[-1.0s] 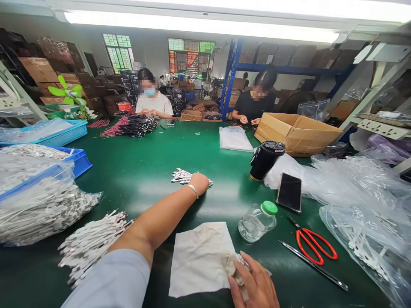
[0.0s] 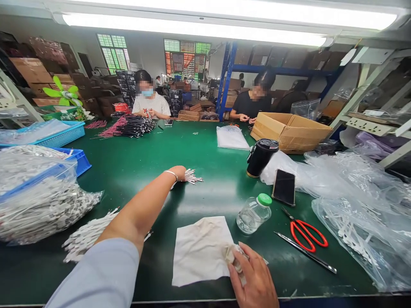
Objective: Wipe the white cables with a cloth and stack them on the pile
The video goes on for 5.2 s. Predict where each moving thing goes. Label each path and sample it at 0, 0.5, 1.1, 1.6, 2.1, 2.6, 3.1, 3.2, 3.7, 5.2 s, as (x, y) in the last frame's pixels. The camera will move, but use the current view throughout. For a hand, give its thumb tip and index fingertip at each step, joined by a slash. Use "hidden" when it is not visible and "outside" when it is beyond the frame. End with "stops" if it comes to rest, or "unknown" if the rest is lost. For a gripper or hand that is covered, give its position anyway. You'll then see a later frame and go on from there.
bunch of short white cables: (189, 174) (196, 196) (193, 198) (186, 194) (199, 225) (187, 228) (187, 226) (188, 230) (190, 233) (194, 238)
small loose bunch of white cables: (194, 179) (201, 200) (188, 199) stops
crumpled off-white wiping cloth: (235, 257) (236, 256) (234, 255) (239, 246) (253, 266) stops
left hand: (193, 181)/(192, 178) (195, 204)/(192, 200) (188, 203)/(189, 205) (185, 203)/(183, 206) (207, 241)/(203, 242) (189, 212)/(194, 221) (199, 228)/(195, 230) (201, 230)/(197, 233) (201, 232)/(203, 234) (197, 233)/(202, 246)
right hand: (229, 268)/(234, 251) (231, 268)/(234, 252) (230, 265)/(232, 250) (217, 240)/(216, 236) (203, 228)/(198, 216) (201, 234)/(203, 220) (195, 230)/(190, 221) (195, 231)/(190, 221) (189, 248)/(192, 225) (269, 184)/(294, 180)

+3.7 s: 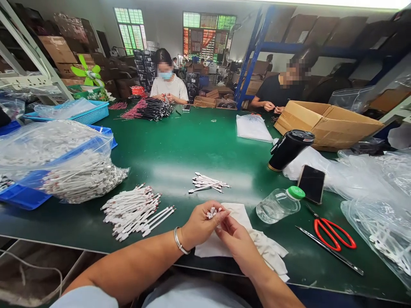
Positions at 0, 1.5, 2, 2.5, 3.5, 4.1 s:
bunch of short white cables: (213, 213) (216, 218) (216, 218) (215, 218) (221, 232) (220, 225)
left hand: (228, 213)/(227, 215) (223, 214)/(225, 226) (224, 214)/(225, 226) (223, 214)/(229, 221) (232, 238)/(238, 223) (227, 231)/(238, 229)
right hand: (214, 225)/(214, 206) (294, 178)/(324, 176) (294, 173)/(329, 177) (278, 238)/(275, 227) (218, 234)/(204, 221) (218, 230)/(205, 223)

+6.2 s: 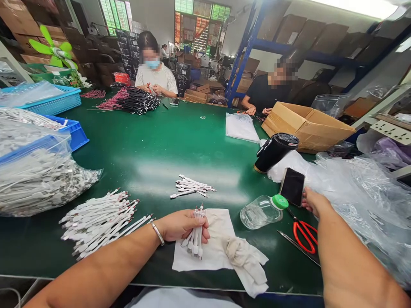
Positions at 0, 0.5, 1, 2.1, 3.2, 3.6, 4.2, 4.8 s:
left hand: (207, 220)/(206, 227) (208, 221)/(206, 227) (208, 223)/(206, 227) (208, 225)/(206, 229) (210, 238)/(217, 240) (204, 222)/(213, 230) (200, 210)/(199, 216) (202, 215)/(203, 220)

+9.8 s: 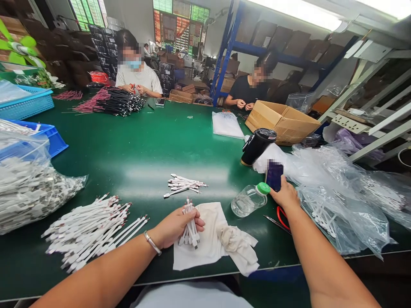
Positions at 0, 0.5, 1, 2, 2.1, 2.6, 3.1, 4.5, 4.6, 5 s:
black smartphone: (274, 176) (275, 174) (276, 173) (281, 169) (286, 169) (293, 167) (289, 171) stops
right hand: (264, 184)/(283, 176) (261, 182)/(292, 178) (262, 182)/(294, 176) (270, 180)/(302, 175) (273, 179)/(308, 174) (277, 180)/(316, 177) (271, 183)/(308, 179) (270, 184)/(305, 180) unknown

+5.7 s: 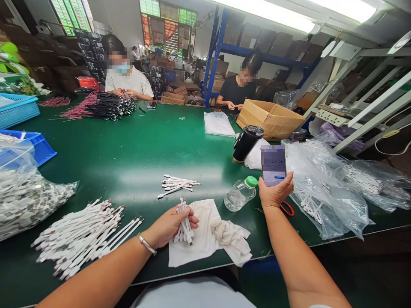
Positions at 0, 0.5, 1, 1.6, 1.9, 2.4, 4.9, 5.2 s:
black smartphone: (274, 166) (273, 166) (273, 166) (273, 166) (273, 166) (272, 166) (152, 175) (149, 182)
left hand: (193, 208)/(192, 214) (193, 209)/(191, 214) (193, 208)/(192, 214) (194, 209)/(192, 214) (194, 208)/(192, 214) (194, 208)/(192, 213) (128, 176)/(177, 176) (121, 173)/(164, 170)

